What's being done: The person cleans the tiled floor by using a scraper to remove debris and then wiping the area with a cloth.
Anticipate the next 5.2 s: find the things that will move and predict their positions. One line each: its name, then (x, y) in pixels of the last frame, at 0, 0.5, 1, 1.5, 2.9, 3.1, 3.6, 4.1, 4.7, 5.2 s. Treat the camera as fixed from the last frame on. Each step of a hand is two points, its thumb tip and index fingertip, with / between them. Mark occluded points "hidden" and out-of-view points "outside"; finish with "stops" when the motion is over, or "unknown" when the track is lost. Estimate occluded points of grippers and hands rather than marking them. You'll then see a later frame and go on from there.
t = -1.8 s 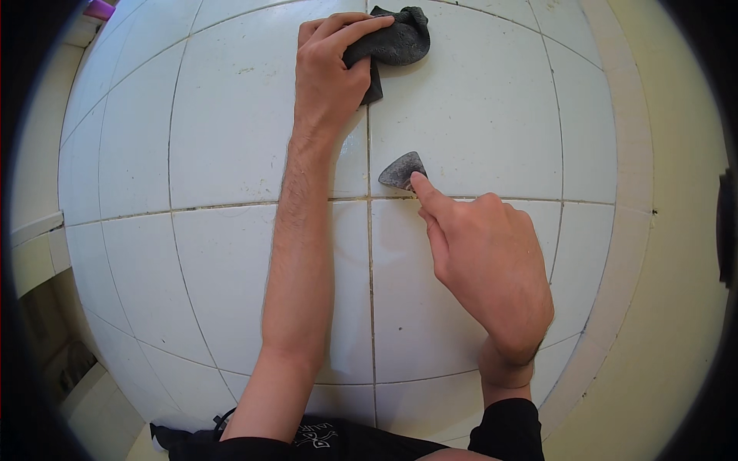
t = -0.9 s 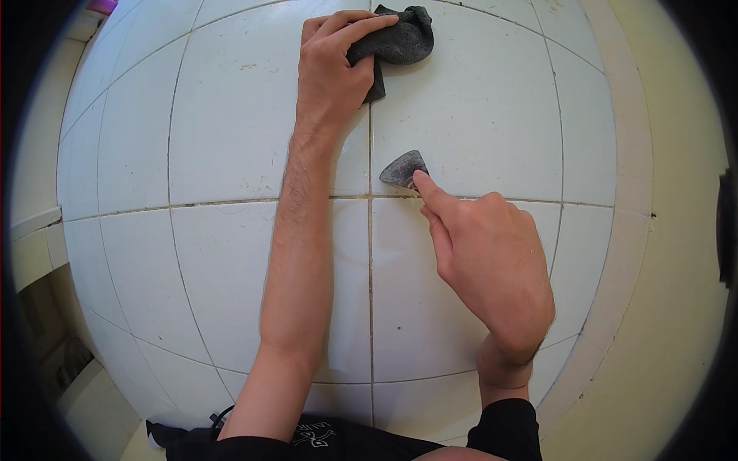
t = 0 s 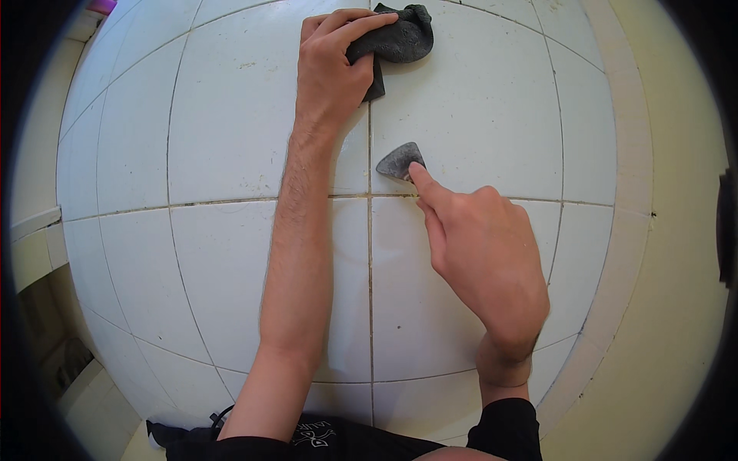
metal scraper: (404, 164) (404, 171) (408, 171) (418, 192) (432, 188) (430, 186) (442, 167) (444, 158) (446, 150) (441, 145)
right hand: (438, 212)/(425, 184) (436, 216)/(425, 188) (440, 213)/(431, 188) (452, 231)/(444, 203) (464, 229)/(458, 198) (469, 230)/(459, 199) (480, 219)/(471, 180) (478, 208)/(465, 177) (475, 200)/(464, 170) (470, 199)/(460, 169)

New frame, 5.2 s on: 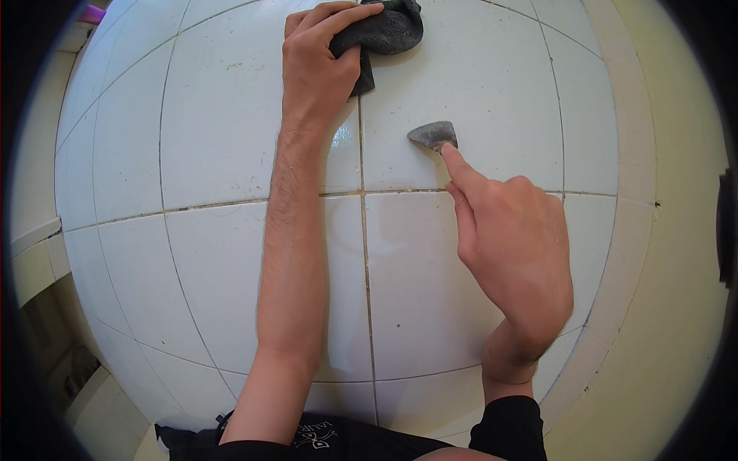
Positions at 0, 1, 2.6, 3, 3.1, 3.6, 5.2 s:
metal scraper: (436, 137) (439, 141) (439, 152) (435, 147) (435, 145) (434, 152) (434, 153)
right hand: (468, 193)/(457, 162) (462, 197)/(456, 165) (456, 215)/(444, 165) (447, 203)/(441, 164) (446, 199)/(441, 161) (442, 200)/(440, 168) (458, 204)/(446, 165)

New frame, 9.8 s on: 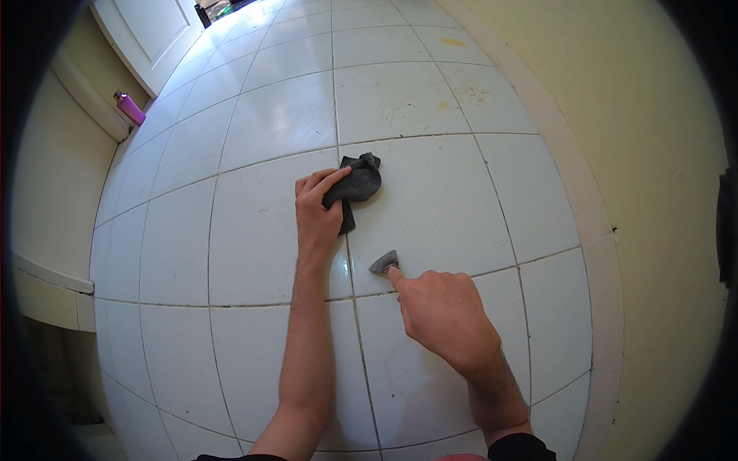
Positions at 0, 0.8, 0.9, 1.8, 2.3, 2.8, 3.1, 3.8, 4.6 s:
right hand: (405, 299)/(399, 279) (409, 297)/(405, 283) (415, 296)/(411, 289) (410, 292)/(408, 281) (416, 292)/(416, 292) (418, 292)/(418, 295) (419, 293)/(418, 297) (407, 288)/(407, 281) (405, 288)/(408, 282)

